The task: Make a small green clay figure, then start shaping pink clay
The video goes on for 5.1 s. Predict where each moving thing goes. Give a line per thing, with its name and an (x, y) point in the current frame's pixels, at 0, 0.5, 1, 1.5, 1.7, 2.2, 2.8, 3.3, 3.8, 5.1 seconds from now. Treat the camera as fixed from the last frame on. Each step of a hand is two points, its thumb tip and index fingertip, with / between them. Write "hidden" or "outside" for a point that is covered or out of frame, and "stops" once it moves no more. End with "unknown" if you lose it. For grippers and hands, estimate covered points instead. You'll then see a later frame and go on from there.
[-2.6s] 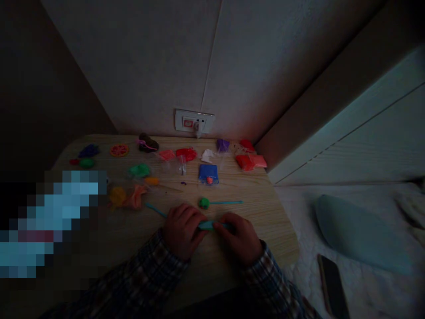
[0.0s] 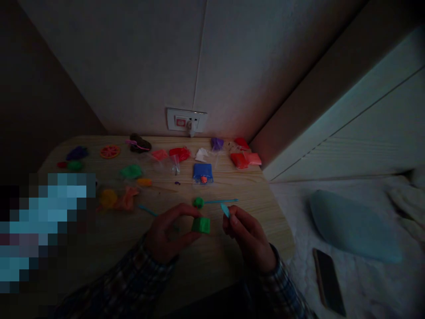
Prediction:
green clay block: (201, 226) (200, 229) (195, 227) (194, 230) (193, 230) (198, 229) (195, 228) (200, 230) (201, 230) (198, 229)
teal plastic clay knife: (230, 217) (216, 227) (223, 224) (221, 229) (220, 230) (222, 228) (225, 218) (213, 225) (210, 226) (229, 209)
left hand: (197, 232)/(199, 218) (200, 233)/(204, 218) (196, 233)/(202, 221) (198, 240)/(203, 226) (197, 241)/(203, 224) (205, 238)/(205, 224) (197, 228)/(199, 224) (201, 230)/(201, 223) (206, 234)/(201, 225) (199, 238)/(203, 223)
right hand: (230, 216)/(224, 229) (213, 224)/(217, 239) (218, 222)/(224, 237) (219, 228)/(225, 242) (217, 228)/(223, 242) (217, 226)/(223, 240) (224, 217)/(228, 227) (211, 224)/(215, 235) (207, 224)/(212, 234) (229, 210)/(230, 214)

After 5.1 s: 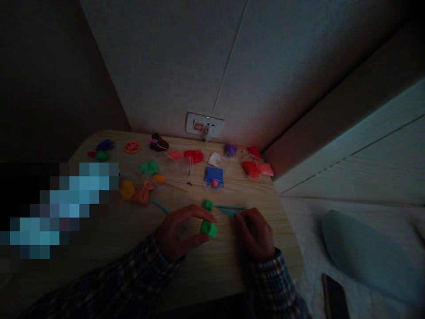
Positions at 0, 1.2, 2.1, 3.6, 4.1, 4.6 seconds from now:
green clay block: (209, 229) (205, 251) (215, 254) (211, 276) (214, 274) (214, 269)
teal plastic clay knife: (237, 215) (226, 217) stops
left hand: (209, 239)/(213, 225) (200, 252)/(211, 240) (205, 254)/(216, 249) (212, 279)/(204, 267) (212, 283)/(207, 263) (225, 300)/(215, 257)
right hand: (237, 216)/(237, 220) (208, 253)/(204, 234) (215, 284)/(207, 237) (234, 308)/(214, 263) (232, 306)/(214, 264) (222, 282)/(217, 258)

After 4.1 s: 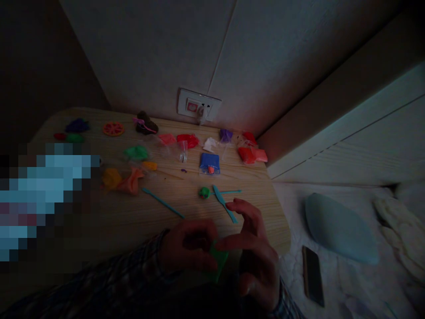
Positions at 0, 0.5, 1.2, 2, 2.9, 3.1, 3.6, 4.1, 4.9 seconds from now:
green clay block: (217, 262) (216, 256) (221, 254) (220, 251) (219, 258) stops
left hand: (217, 272)/(207, 250) (230, 286)/(216, 244) (227, 269)/(224, 245) (222, 261)/(220, 247) (224, 269)/(218, 251) (225, 270)/(218, 252) (223, 269)/(216, 253) (224, 268)/(219, 247) (222, 269)/(216, 251)
right hand: (241, 294)/(217, 252) (226, 269)/(219, 246) (223, 249)/(213, 240) (227, 252)/(213, 235) (223, 249)/(211, 242) (223, 252)/(213, 241) stops

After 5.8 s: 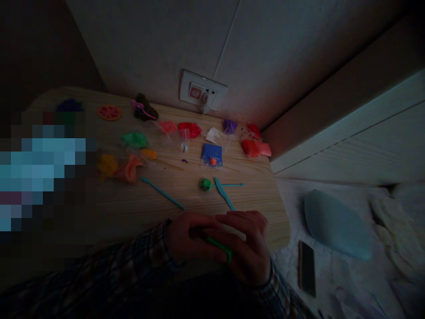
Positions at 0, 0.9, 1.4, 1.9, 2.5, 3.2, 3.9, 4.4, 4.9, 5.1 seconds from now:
left hand: (227, 262)/(224, 245) (232, 276)/(226, 247) (227, 244)/(221, 246) (221, 244)/(227, 230) (221, 260)/(224, 236) (225, 266)/(225, 246) (229, 259)/(224, 246) (229, 269)/(225, 252) (229, 269)/(228, 248) (227, 266)/(226, 249)
right hand: (225, 250)/(210, 232) (223, 257)/(209, 238) (217, 258)/(210, 232) (226, 268)/(227, 215) (233, 276)/(218, 229) (230, 253)/(213, 235) (231, 245)/(215, 231) (231, 246)/(214, 236) (229, 251)/(208, 235) (226, 249)/(207, 234)

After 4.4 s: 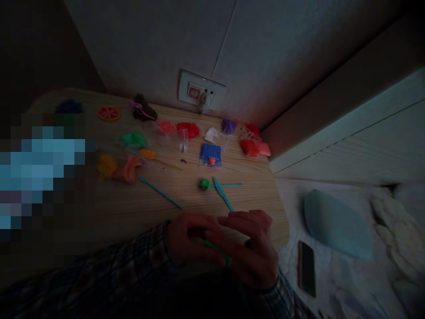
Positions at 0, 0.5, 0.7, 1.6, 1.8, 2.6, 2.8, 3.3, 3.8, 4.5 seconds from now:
green clay block: (219, 252) (216, 250) (216, 250) (212, 246) (217, 243) (212, 233) (209, 228) (214, 227) (212, 229) (208, 229)
right hand: (228, 245)/(211, 236) (226, 251)/(205, 235) (223, 249)/(205, 234) (222, 248)/(205, 234) (224, 248)/(210, 230) (235, 258)/(217, 207) (216, 244)/(205, 212) (225, 229)/(214, 221) (227, 233)/(215, 225) (224, 238)/(211, 228)

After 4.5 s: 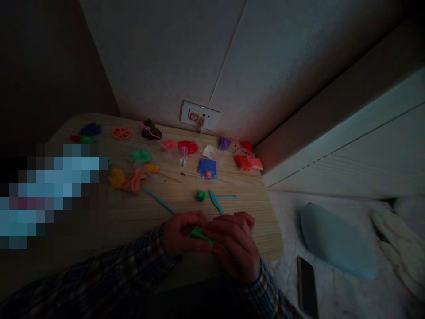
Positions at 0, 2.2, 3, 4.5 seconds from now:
green clay block: (202, 235) (205, 232) (204, 237) (200, 225)
teal plastic clay knife: (218, 207) (218, 207) (218, 207) (236, 216)
left hand: (212, 251)/(207, 238) (208, 237)/(210, 229) (210, 251)/(208, 236) (202, 228)/(203, 221)
right hand: (214, 241)/(204, 233) (212, 236)/(206, 223) (213, 244)/(203, 234) (235, 218)/(232, 222)

